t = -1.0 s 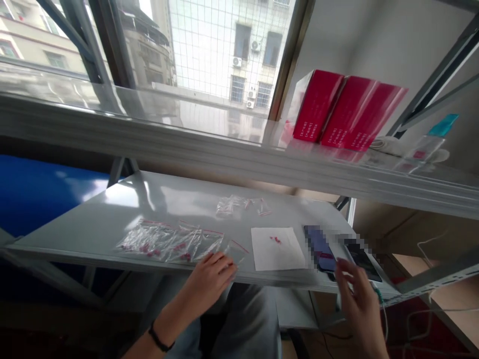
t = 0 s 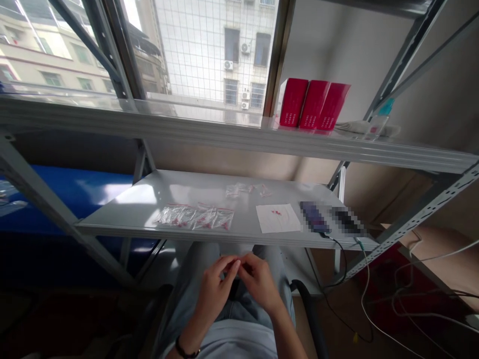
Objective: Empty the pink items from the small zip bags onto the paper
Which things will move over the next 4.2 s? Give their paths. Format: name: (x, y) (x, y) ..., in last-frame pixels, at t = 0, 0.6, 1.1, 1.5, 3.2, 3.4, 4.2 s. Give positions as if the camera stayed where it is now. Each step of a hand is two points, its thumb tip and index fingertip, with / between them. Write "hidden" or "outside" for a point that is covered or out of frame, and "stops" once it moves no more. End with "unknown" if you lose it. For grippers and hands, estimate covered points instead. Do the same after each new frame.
small clear zip bag: (234, 262) (234, 262) (237, 264) (238, 265) (217, 193) (219, 191) (216, 196)
small clear zip bag: (225, 218) (225, 218) (225, 218) (225, 218) (225, 218) (225, 218) (223, 230)
left hand: (239, 263)/(242, 262) (239, 262)/(241, 266) (232, 262)/(235, 270) (233, 263)/(234, 270) (219, 183)/(216, 187) (219, 182)/(211, 185) (230, 224)/(231, 225)
right hand: (236, 263)/(236, 273) (235, 268)/(237, 281) (241, 262)/(243, 274) (246, 269)/(238, 276) (294, 209)/(290, 220) (276, 200)/(278, 207) (271, 200)/(268, 203)

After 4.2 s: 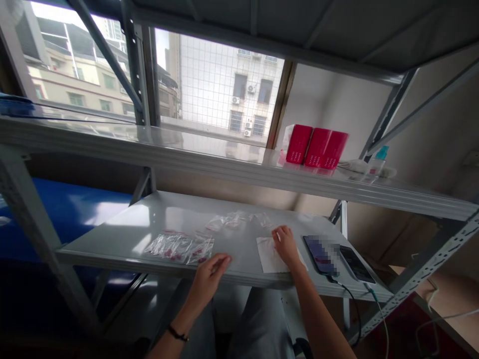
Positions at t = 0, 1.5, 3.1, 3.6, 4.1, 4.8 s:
small clear zip bag: (222, 265) (238, 289) (237, 291) (235, 272) (226, 245) (218, 221)
small pink items: hidden hidden (243, 297) (245, 305) (284, 242) hidden
left hand: (232, 259)/(232, 259) (237, 292)/(240, 305) (254, 290)/(246, 277) (240, 270)/(240, 268) unknown
right hand: (274, 232)/(270, 234) (241, 293)/(239, 311) (250, 289)/(240, 286) (251, 286)/(246, 293) (285, 225)/(284, 240) (273, 236)/(273, 238)

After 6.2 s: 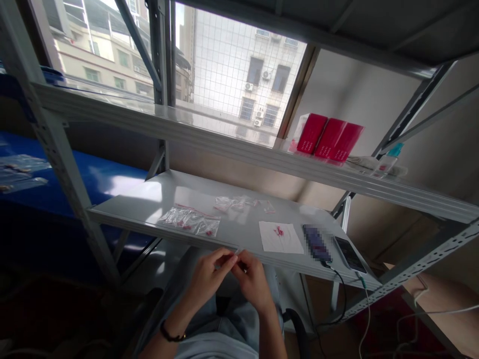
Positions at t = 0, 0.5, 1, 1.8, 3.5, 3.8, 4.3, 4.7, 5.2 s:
small clear zip bag: (234, 256) (234, 260) (240, 265) (241, 255) (227, 202) (224, 203) hidden hidden hidden
small clear zip bag: (210, 226) (210, 226) (210, 226) (210, 226) (210, 226) (210, 226) (224, 234) (245, 242) (242, 256)
left hand: (236, 257)/(237, 262) (228, 260)/(230, 269) (232, 263)/(233, 272) (242, 276)/(236, 295) (230, 188)/(227, 184) (220, 211)/(219, 209) (220, 242)/(223, 244) (239, 235)/(233, 233) (235, 245)/(230, 238)
right hand: (231, 261)/(229, 270) (236, 266)/(237, 275) (245, 264)/(247, 276) (242, 260)/(242, 253) unknown

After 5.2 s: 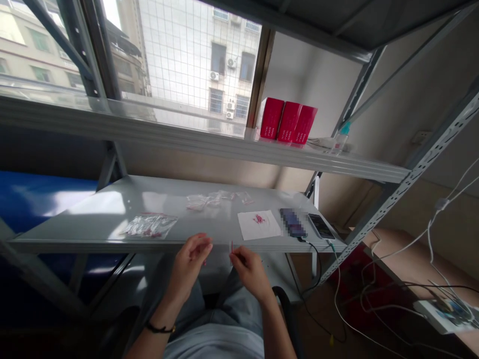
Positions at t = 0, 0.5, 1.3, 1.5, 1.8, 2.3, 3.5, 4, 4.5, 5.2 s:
small clear zip bag: (220, 251) (218, 260) (217, 261) (217, 261) (219, 259) (218, 262) (212, 261) (204, 251) (208, 252) (200, 197)
left hand: (211, 243)/(206, 237) (220, 260)/(222, 256) (218, 260)/(221, 257) (219, 259)/(220, 259) (219, 261)/(222, 258) (219, 262)/(221, 265) (209, 262)/(204, 273) unknown
right hand: (231, 254)/(230, 262) (221, 261)/(219, 267) (219, 263)/(218, 274) (219, 265)/(217, 276) (224, 260)/(220, 269) (217, 268)/(216, 278) (212, 274)/(207, 278) (217, 260)/(214, 260) (222, 250)/(214, 250) unknown

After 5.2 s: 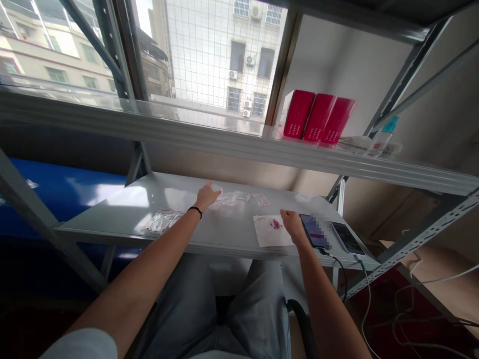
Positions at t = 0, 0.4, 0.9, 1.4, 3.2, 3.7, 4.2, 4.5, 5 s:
small clear zip bag: (174, 219) (174, 219) (174, 219) (169, 226) hidden hidden (228, 303) (229, 298) (235, 303)
left hand: (221, 189)/(215, 184) (230, 190)/(222, 183) (179, 215)/(175, 215) (169, 214)/(171, 216) unknown

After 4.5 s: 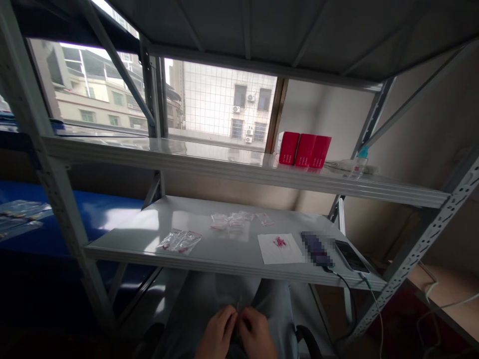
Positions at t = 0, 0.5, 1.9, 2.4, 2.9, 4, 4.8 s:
small clear zip bag: (238, 308) (243, 316) (229, 272) (232, 258) (208, 219) stops
small clear zip bag: (189, 241) (189, 241) (189, 241) (189, 241) (189, 241) (228, 267) (244, 279)
left hand: (238, 313)/(239, 327) (234, 319)/(238, 328) (245, 272)/(237, 260) (230, 246)/(232, 250) (210, 211)/(204, 212) (227, 268)/(232, 269) (246, 281)/(247, 279)
right hand: (239, 319)/(239, 332) (252, 323)/(246, 325) (249, 275)/(241, 272) unknown

